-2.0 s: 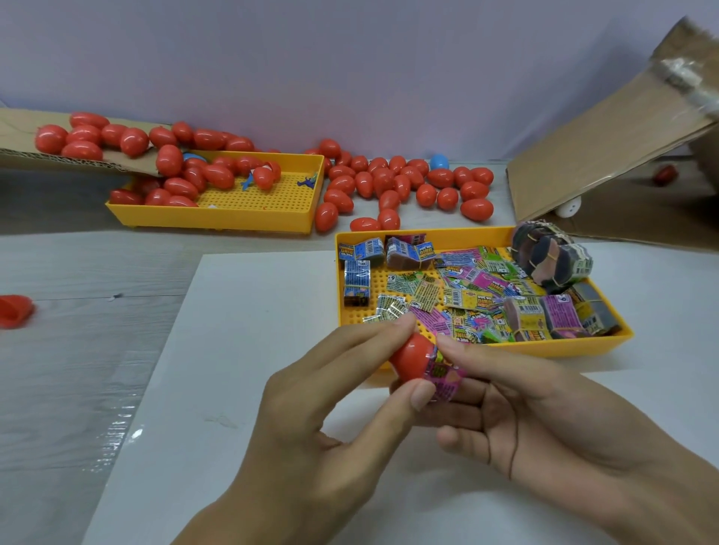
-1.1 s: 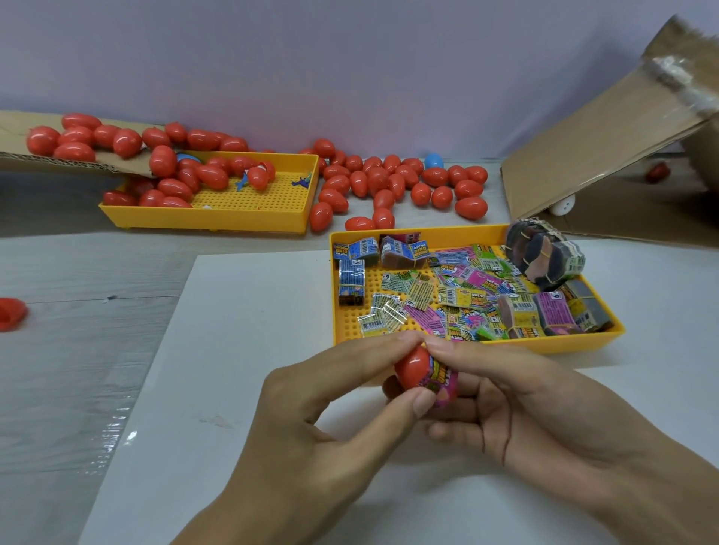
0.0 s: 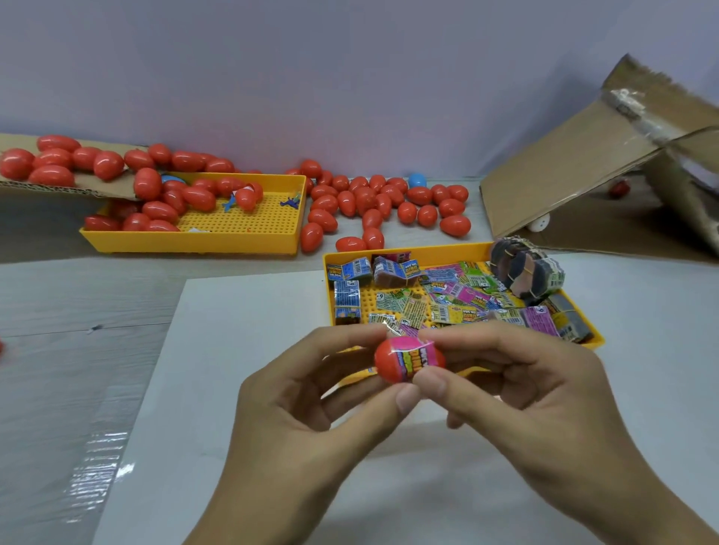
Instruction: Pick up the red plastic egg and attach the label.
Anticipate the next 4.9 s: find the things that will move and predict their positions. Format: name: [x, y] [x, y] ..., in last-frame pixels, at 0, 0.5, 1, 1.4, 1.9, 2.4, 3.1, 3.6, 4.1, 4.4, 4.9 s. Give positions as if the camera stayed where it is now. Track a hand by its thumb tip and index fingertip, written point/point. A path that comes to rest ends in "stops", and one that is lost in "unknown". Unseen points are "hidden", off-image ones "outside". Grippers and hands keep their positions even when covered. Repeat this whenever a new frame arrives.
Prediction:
red plastic egg: [322, 220] [322, 220] [322, 220] [322, 220] [333, 220] [350, 256] [412, 386] [402, 373] [402, 383] [406, 374] [404, 380]

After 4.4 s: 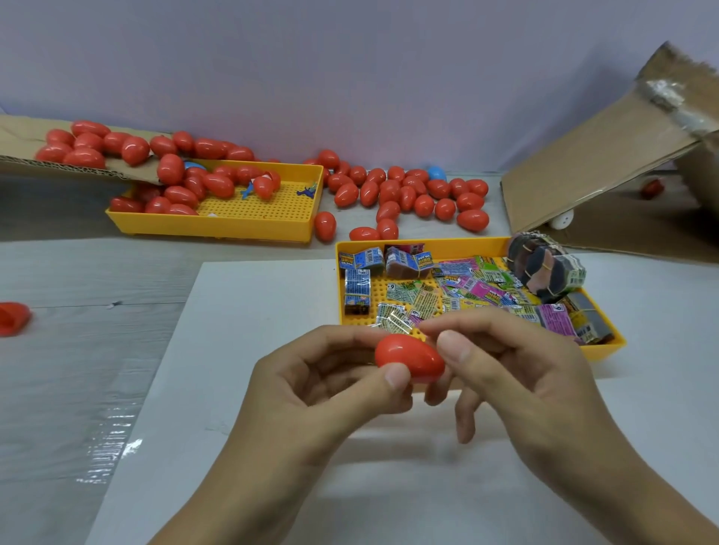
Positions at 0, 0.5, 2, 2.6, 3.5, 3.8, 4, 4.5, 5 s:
red plastic egg: [409, 357] [407, 364] [348, 345] [383, 385] [354, 378] [356, 390] [348, 378] [354, 377] [338, 370]
yellow sleeve label: hidden hidden hidden [455, 388] [400, 354] [399, 364] [398, 354] [427, 356] [402, 368]
left hand: [405, 387]/[401, 340] [418, 408]/[401, 344] [375, 370]/[372, 341] [426, 393]/[411, 382] [407, 382]/[408, 373] [416, 382]/[413, 381] [409, 375]/[403, 371] [419, 399]/[413, 389] [394, 373]/[387, 366]
right hand: [446, 348]/[420, 333] [420, 375]/[416, 342] [435, 365]/[440, 306] [472, 372]/[440, 277] [455, 346]/[417, 331] [411, 396]/[407, 353] [412, 384]/[412, 368] [433, 393]/[437, 358] [410, 401]/[426, 367]

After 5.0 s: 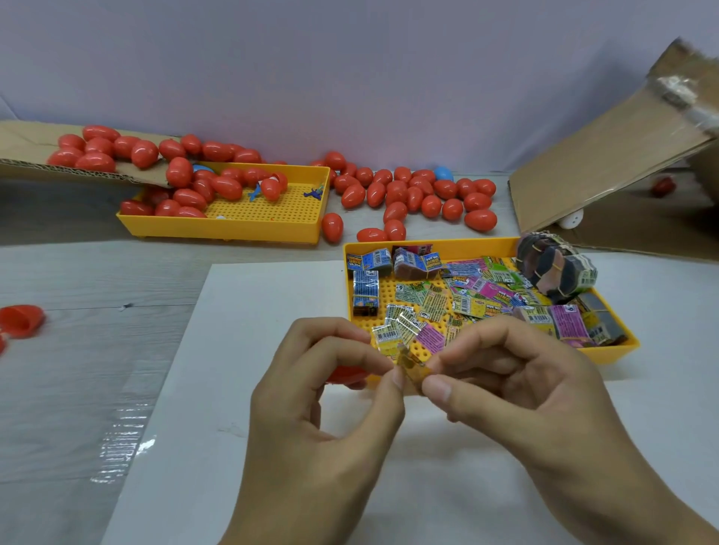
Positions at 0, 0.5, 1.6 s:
red plastic egg: [348, 372] [372, 382] [395, 363]
yellow sleeve label: [413, 370] [441, 373] [431, 358]
left hand: [405, 375]/[398, 368] [428, 412]/[423, 409] [416, 395]/[422, 325]
right hand: [422, 403]/[438, 369] [483, 395]/[453, 333] [454, 374]/[439, 358]

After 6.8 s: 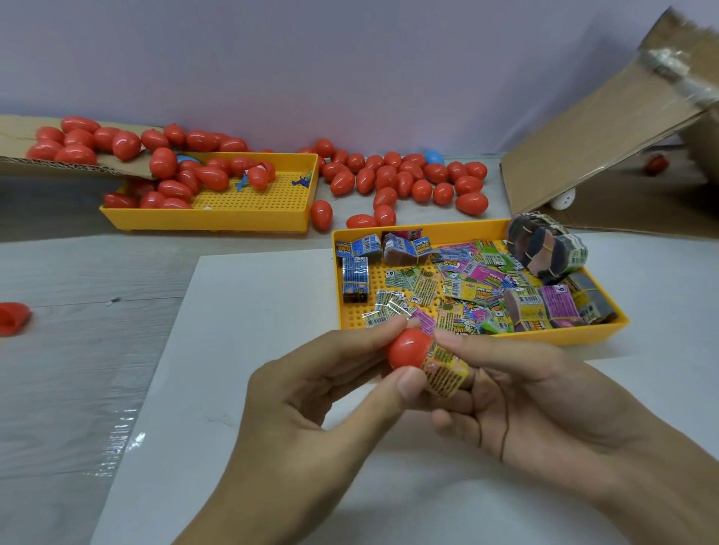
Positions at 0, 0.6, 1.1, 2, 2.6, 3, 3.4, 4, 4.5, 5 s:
red plastic egg: [412, 352] [426, 368] [412, 358] [395, 332] hidden hidden hidden hidden hidden hidden
yellow sleeve label: [445, 371] [447, 382] [431, 363] [398, 332] hidden hidden hidden hidden hidden hidden
red plastic egg: [213, 178] [213, 178] [213, 178] [213, 178] [213, 178] [213, 178] [213, 178] [217, 173] [388, 266] [415, 358]
left hand: [421, 387]/[416, 316] [421, 392]/[426, 323] [427, 395]/[415, 316] [397, 377]/[375, 284] unknown
right hand: [434, 351]/[392, 350] [436, 350]/[394, 350] [432, 342]/[402, 364] [405, 370]/[408, 315] unknown

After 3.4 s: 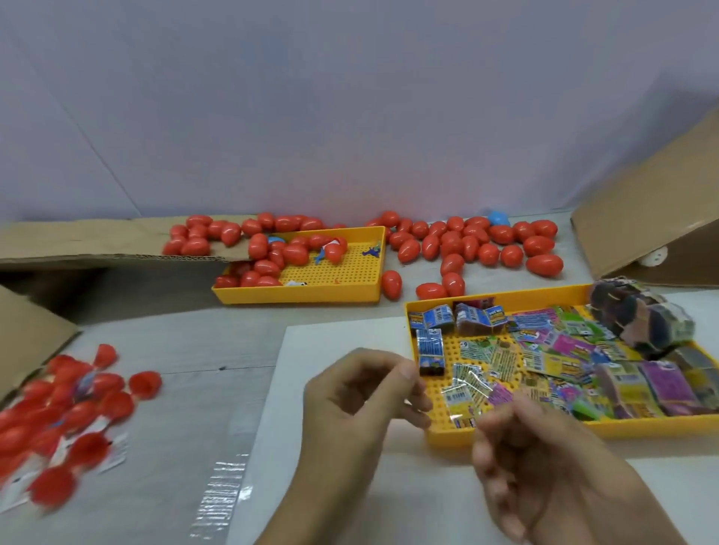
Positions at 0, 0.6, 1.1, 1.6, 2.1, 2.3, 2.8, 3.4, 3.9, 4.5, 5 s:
red plastic egg: [294, 255] [298, 250] [470, 358] [505, 452] [500, 439] [491, 435] [486, 474] [488, 423] [471, 409] [431, 397] [446, 419]
bunch of blue and pink labels: hidden hidden hidden hidden hidden hidden hidden hidden hidden [559, 392] [540, 476]
left hand: [420, 366]/[420, 376] [305, 253]/[291, 241] [507, 404]/[486, 317] [549, 505]/[519, 415] [509, 462]/[488, 416] [480, 436]/[475, 407] [483, 432]/[491, 435] [488, 451]/[477, 397] [477, 452]/[457, 381] [440, 429]/[431, 377] [429, 415]/[474, 409]
right hand: [563, 465]/[470, 449] [533, 421]/[439, 437] [529, 405]/[473, 431] [530, 422]/[498, 446] [510, 432]/[500, 441] [515, 435]/[507, 457] [506, 423]/[503, 538] [511, 455]/[480, 397] [528, 427]/[509, 383] [517, 447]/[512, 427] [526, 439]/[517, 422]

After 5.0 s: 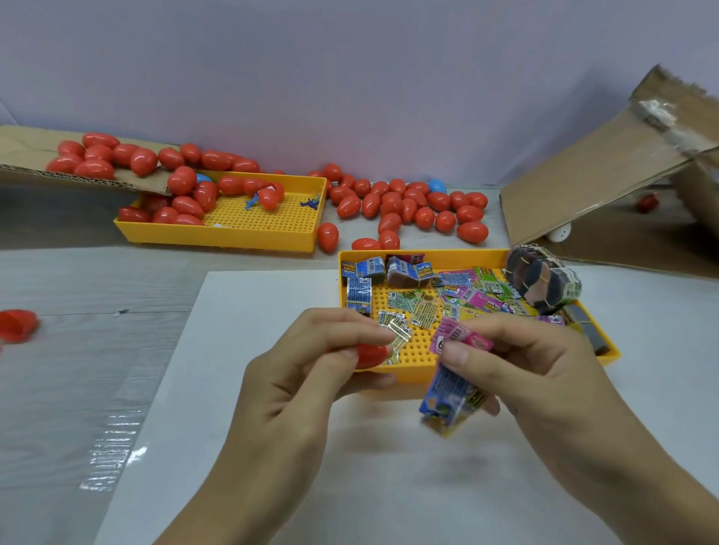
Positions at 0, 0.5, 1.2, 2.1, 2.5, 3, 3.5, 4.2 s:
red plastic egg: [368, 354] [353, 371] [339, 346] [353, 383] [395, 391] [361, 376] [381, 367] [393, 371]
pink sleeve label: [460, 338] [418, 368] [417, 354] [405, 364] [421, 364] [421, 379] [427, 361] [436, 373]
bunch of blue and pink labels: [448, 399] [427, 423] [417, 446] stops
left hand: [351, 347]/[396, 341] [396, 367]/[405, 377] [413, 378]/[398, 342] [433, 391]/[410, 384] [407, 383]/[422, 381] [410, 379]/[423, 366] [414, 397]/[414, 341] [423, 392]/[424, 327]
right hand: [440, 367]/[434, 356] [418, 396]/[413, 372] [419, 384]/[417, 379] [417, 390]/[416, 348] [453, 387]/[440, 377] [445, 384]/[417, 383] [432, 401]/[423, 376] [450, 382]/[455, 424]

